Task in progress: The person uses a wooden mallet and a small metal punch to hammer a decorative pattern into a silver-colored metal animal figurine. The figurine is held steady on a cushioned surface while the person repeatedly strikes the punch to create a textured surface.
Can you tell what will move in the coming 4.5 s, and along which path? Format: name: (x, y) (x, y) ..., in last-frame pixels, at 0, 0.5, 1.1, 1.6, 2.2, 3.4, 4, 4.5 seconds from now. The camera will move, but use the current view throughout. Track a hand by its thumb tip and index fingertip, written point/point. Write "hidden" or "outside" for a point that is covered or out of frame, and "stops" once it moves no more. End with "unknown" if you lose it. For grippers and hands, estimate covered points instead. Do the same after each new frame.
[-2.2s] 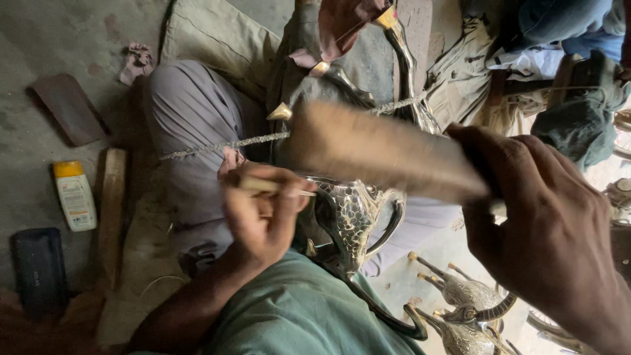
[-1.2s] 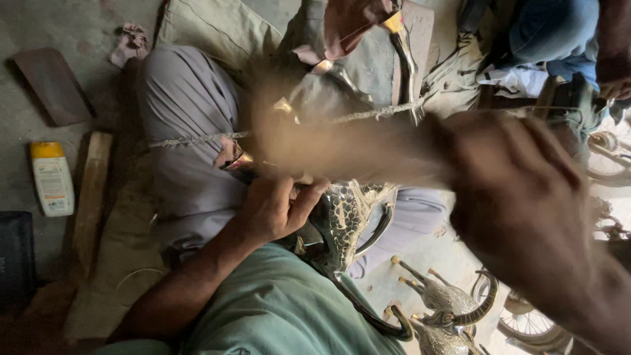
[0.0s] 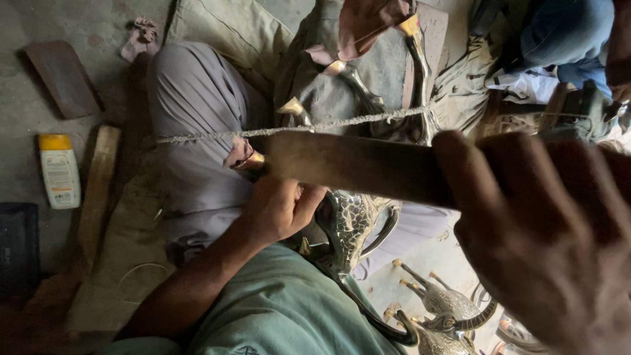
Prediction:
wooden mallet stick: (419, 173) (411, 175) (404, 174) (417, 160) (402, 166) (393, 160) (399, 159) (388, 162)
left hand: (327, 183)/(321, 163) (319, 184)/(314, 156) (320, 181)/(301, 179) (322, 184)/(297, 172) (317, 181)/(305, 158) (312, 174)/(299, 159) (309, 175)/(298, 151) (304, 175)/(296, 157)
right hand: (461, 187)/(448, 137) (463, 173)/(461, 134) (482, 180)/(452, 132) (486, 169)/(467, 135) (442, 163)/(406, 119) (454, 153)/(418, 124) (427, 149)/(414, 101) (465, 154)/(431, 116)

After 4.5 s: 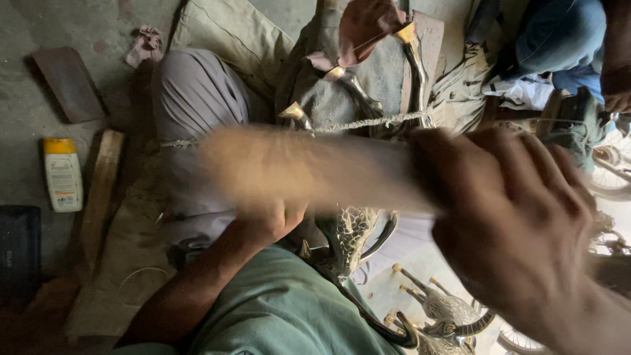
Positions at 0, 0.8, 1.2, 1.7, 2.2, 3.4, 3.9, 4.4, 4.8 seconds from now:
wooden mallet stick: (389, 176) (403, 182) (455, 142) (420, 132) (420, 161) (427, 180) (393, 140) (399, 133) (385, 129)
left hand: (311, 186)/(304, 168) (311, 187)/(302, 179) (305, 183)/(281, 171) (311, 186)/(282, 181) (303, 188)/(289, 166) (292, 178)/(283, 160) (277, 164)/(266, 148) (252, 158)/(243, 132) (262, 162)/(239, 163)
right hand: (463, 168)/(429, 134) (446, 179)/(439, 143) (491, 126)/(497, 103) (475, 135)/(476, 94) (468, 130)/(479, 107) (471, 171)/(482, 130) (466, 136)/(475, 69) (487, 153)/(494, 65) (455, 129)/(442, 74)

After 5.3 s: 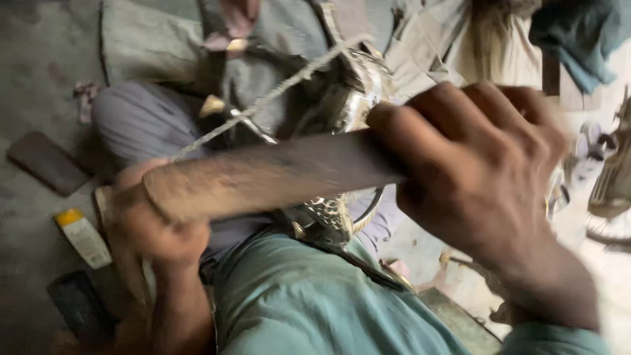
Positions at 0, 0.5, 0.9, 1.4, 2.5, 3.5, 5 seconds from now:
wooden mallet stick: (340, 163) (418, 191) (426, 183) (424, 194) (422, 215) (424, 230) (459, 177)
small metal punch: hidden (219, 188) (289, 187) (366, 186) (369, 188) (376, 191) (345, 170)
left hand: (180, 179)/(159, 182) (250, 195)/(218, 173) (345, 183)/(345, 150) (356, 202)/(369, 174) (359, 201)/(372, 180) (360, 201)/(383, 182) (350, 190)/(350, 154)
right hand: (414, 142)/(397, 131) (396, 213)/(406, 208) (397, 211)/(413, 201) (428, 211)/(441, 191) (419, 230)/(437, 211) (416, 250)/(429, 227) (452, 204)/(475, 162)

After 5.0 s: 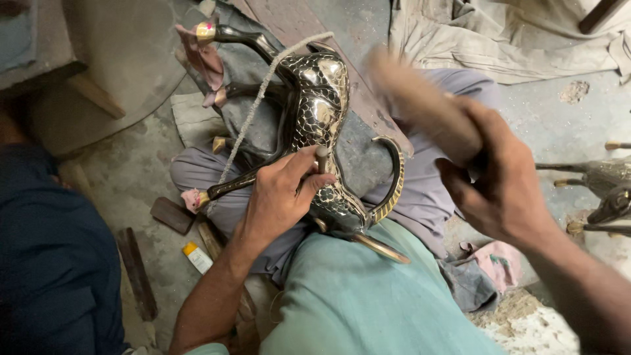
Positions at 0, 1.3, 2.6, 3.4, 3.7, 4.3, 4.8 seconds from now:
wooden mallet stick: (449, 128) (440, 145) (444, 171) (459, 130) (426, 124) (405, 120) (410, 142)
small metal punch: (322, 161) (324, 164) (332, 163) (308, 160) (304, 172) (302, 173) (306, 179)
left hand: (334, 177)/(323, 146) (334, 181)/(326, 152) (327, 178)/(335, 153) (325, 176)/(315, 153) (321, 181)/(304, 166) stops
right hand: (456, 160)/(456, 105) (465, 159)/(442, 114) (468, 187)/(460, 138) (483, 158)/(475, 116) (455, 130)/(435, 92) (430, 136)/(406, 100) (450, 152)/(423, 112)

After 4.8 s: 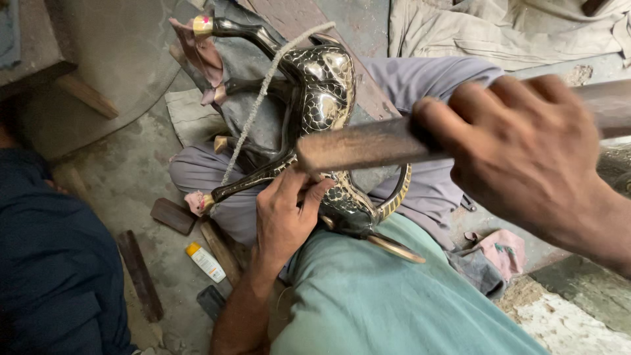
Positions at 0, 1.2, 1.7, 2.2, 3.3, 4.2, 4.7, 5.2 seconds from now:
wooden mallet stick: (419, 136) (437, 138) (443, 152) (453, 139) (431, 171) stops
small metal punch: (314, 177) (316, 170) (321, 175) (335, 162) (198, 212) (172, 192) (211, 181) (224, 182)
patterned metal ibex figurine: (317, 122) (317, 122) (317, 122) (317, 122) (309, 146) (298, 111) (291, 100) (288, 101)
gray rope: (266, 83) (266, 83) (266, 83) (266, 83) (266, 83) (235, 79) (247, 95) (236, 90)
left hand: (331, 182)/(315, 166) (330, 182)/(317, 162) (335, 182)/(323, 156) (329, 173)/(333, 148) (219, 205)/(196, 189) (193, 180)/(193, 186) (233, 182)/(217, 174) (245, 179)/(228, 176)
right hand: (461, 145)/(434, 105) (457, 170)/(438, 119) (473, 144)/(455, 121) (478, 147)/(467, 120) (442, 247)/(407, 248) (412, 198)/(399, 222) (406, 190)/(392, 219) (445, 143)/(442, 134)

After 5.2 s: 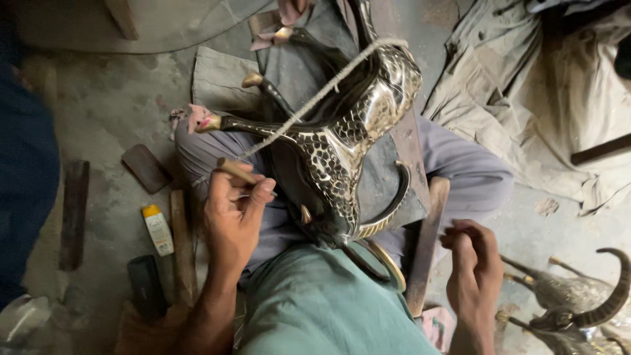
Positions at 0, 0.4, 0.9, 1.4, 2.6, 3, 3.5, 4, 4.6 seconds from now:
wooden mallet stick: (426, 247) (435, 241) (480, 213) (407, 106) (348, 126) (352, 119) (365, 133) (374, 151) (364, 90)
small metal punch: (245, 175) (277, 148) (299, 150) (299, 163) (311, 187) (307, 169) (306, 176) (306, 169) (307, 161)
left hand: (268, 181)/(249, 169) (296, 156)/(282, 134) (317, 158)/(301, 123) (320, 163)/(306, 155) (337, 166)/(328, 168) (325, 163)/(316, 156) (325, 169)/(317, 162) (308, 163)/(293, 147) (325, 166)/(315, 159)
right hand: (462, 233)/(456, 220) (411, 258)/(445, 237) (450, 226)/(480, 212) (445, 101)/(432, 61) (398, 115)/(362, 82) (420, 120)/(379, 70) (442, 146)/(409, 96) (455, 151)/(395, 76) (434, 103)/(375, 50)

